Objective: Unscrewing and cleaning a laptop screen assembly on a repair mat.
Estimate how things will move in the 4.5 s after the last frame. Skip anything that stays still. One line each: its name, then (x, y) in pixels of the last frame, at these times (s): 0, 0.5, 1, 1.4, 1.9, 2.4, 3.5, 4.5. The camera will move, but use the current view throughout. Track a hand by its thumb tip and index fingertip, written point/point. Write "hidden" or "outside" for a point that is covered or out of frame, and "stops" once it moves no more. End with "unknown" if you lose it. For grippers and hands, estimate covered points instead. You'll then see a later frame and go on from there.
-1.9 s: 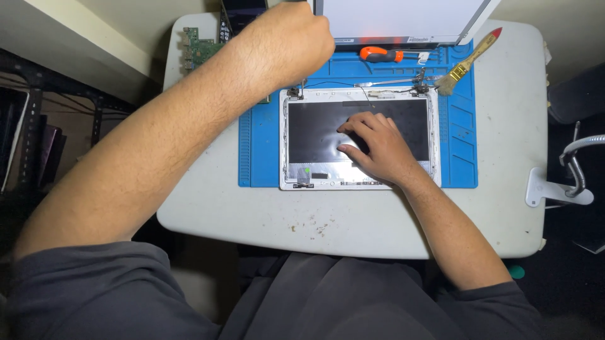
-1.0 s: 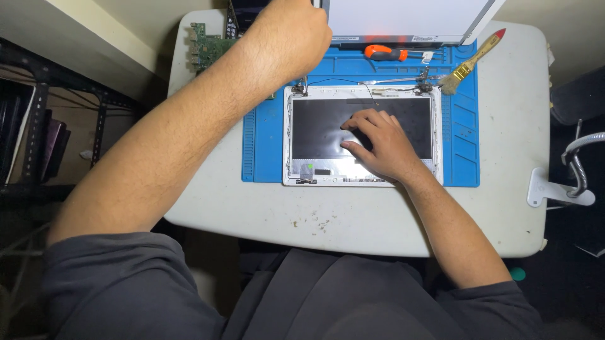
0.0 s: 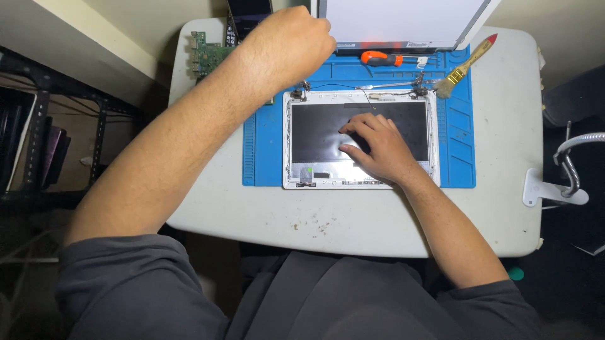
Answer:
thin metal precision screwdriver: (305, 85) (305, 90) (330, 111) (316, 96) (290, 78) (290, 78) (296, 80) (296, 81)
left hand: (297, 47)/(298, 61) (290, 48)/(290, 68) (334, 97)/(298, 89) (314, 88)/(287, 75) (283, 74)/(276, 62) (282, 70)/(275, 63) (285, 52)/(270, 67) (275, 49)/(278, 62)
right hand: (341, 148)/(342, 135) (341, 148)/(341, 134) (347, 140)/(342, 131) (349, 139)/(348, 140) stops

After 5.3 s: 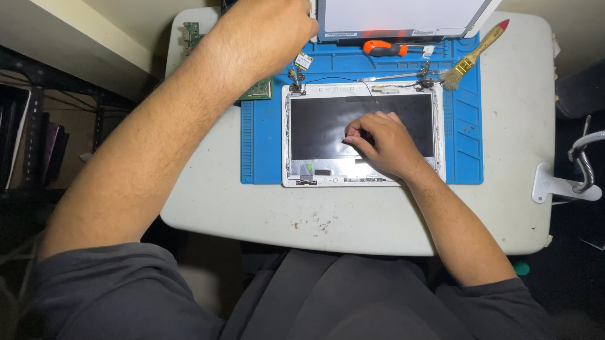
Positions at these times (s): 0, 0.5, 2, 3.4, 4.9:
left hand: (274, 33)/(273, 47) (280, 29)/(277, 47) (285, 34)/(288, 57) (277, 31)/(276, 53) (278, 32)/(281, 49)

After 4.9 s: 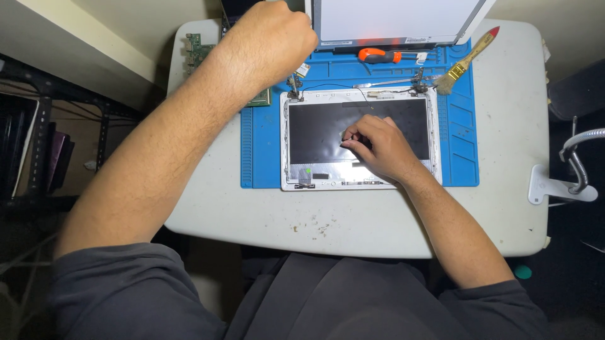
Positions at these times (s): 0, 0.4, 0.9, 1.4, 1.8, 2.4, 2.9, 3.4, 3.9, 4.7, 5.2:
thin metal precision screwdriver: (294, 81) (294, 82) (313, 96) (334, 112) (298, 89) (282, 79) (281, 79) (284, 80) stops
left hand: (277, 41)/(280, 56) (279, 42)/(282, 58) (314, 76)/(280, 70) (335, 94)/(305, 89) (297, 75)/(272, 67) (276, 70)/(256, 65) (275, 68)/(258, 63) (277, 63)/(264, 62) (269, 46)/(271, 64) (272, 51)/(266, 53) (273, 43)/(278, 55)
right hand: (342, 142)/(346, 142) (343, 142)/(347, 142) (345, 139)/(348, 136) (348, 136)/(351, 133) (351, 133)/(350, 134) (351, 133)/(351, 136) (349, 135)/(350, 138) (349, 136)/(349, 140) (347, 138)/(348, 142) stops

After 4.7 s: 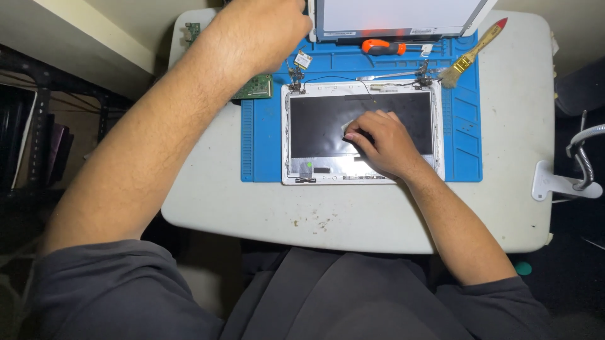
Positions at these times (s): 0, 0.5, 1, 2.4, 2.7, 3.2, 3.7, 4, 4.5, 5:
thin metal precision screwdriver: (290, 70) (290, 72) (291, 73) (290, 70) (290, 72) (328, 109) (331, 109) (276, 71) stops
left hand: (273, 41)/(268, 42) (275, 32)/(280, 45) (274, 28)/(273, 48) (277, 27)/(280, 41) (270, 31)/(266, 55) (322, 97)/(299, 85) (322, 96)/(298, 83) (265, 62)/(249, 53) (266, 61)/(256, 50) (264, 61)/(255, 51)

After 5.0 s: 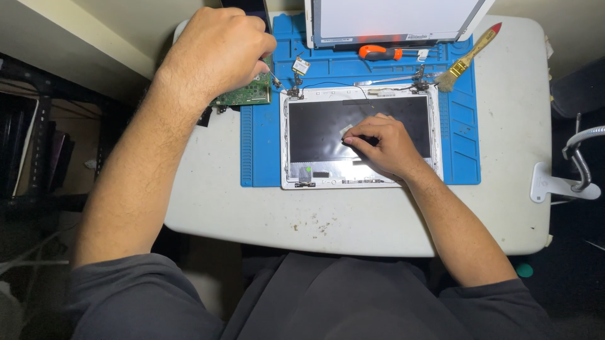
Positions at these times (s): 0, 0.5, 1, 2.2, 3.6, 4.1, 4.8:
left hand: (262, 69)/(254, 60) (261, 68)/(254, 59) (256, 51)/(268, 63) (282, 66)/(247, 59) (261, 44)/(252, 69) (276, 58)/(258, 58) (282, 60)/(244, 59)

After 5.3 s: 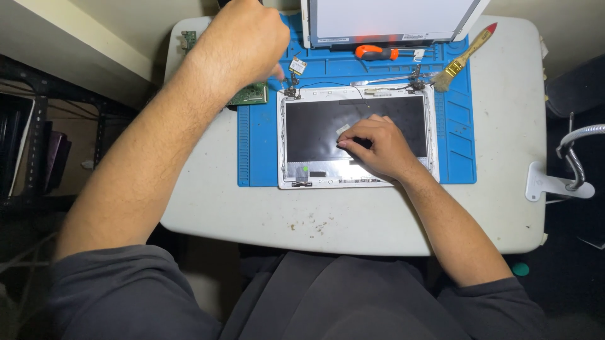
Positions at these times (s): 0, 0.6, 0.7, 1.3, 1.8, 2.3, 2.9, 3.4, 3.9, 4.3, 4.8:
thin metal precision screwdriver: (282, 83) (277, 77) (278, 76) (278, 76) (277, 77) (272, 82) (271, 79) (269, 78) (273, 80) (301, 116) (306, 121)
left hand: (275, 55)/(250, 54) (265, 48)/(246, 58) (274, 62)/(247, 58) (266, 41)/(253, 57) (280, 58)/(248, 61) (270, 70)/(248, 64) (267, 62)/(252, 56) (262, 59)/(247, 55) (266, 62)/(246, 59) (283, 105)/(259, 110) (288, 110)/(274, 115)
right hand: (339, 144)/(340, 143) (339, 143)/(340, 143) (339, 143)/(340, 143) (339, 144)/(339, 143) (340, 142)/(341, 142) (338, 142)/(341, 141) (338, 140)/(340, 140) (339, 140)/(341, 141) (339, 140)/(341, 141) (343, 133)/(342, 132) (343, 131)/(342, 127)

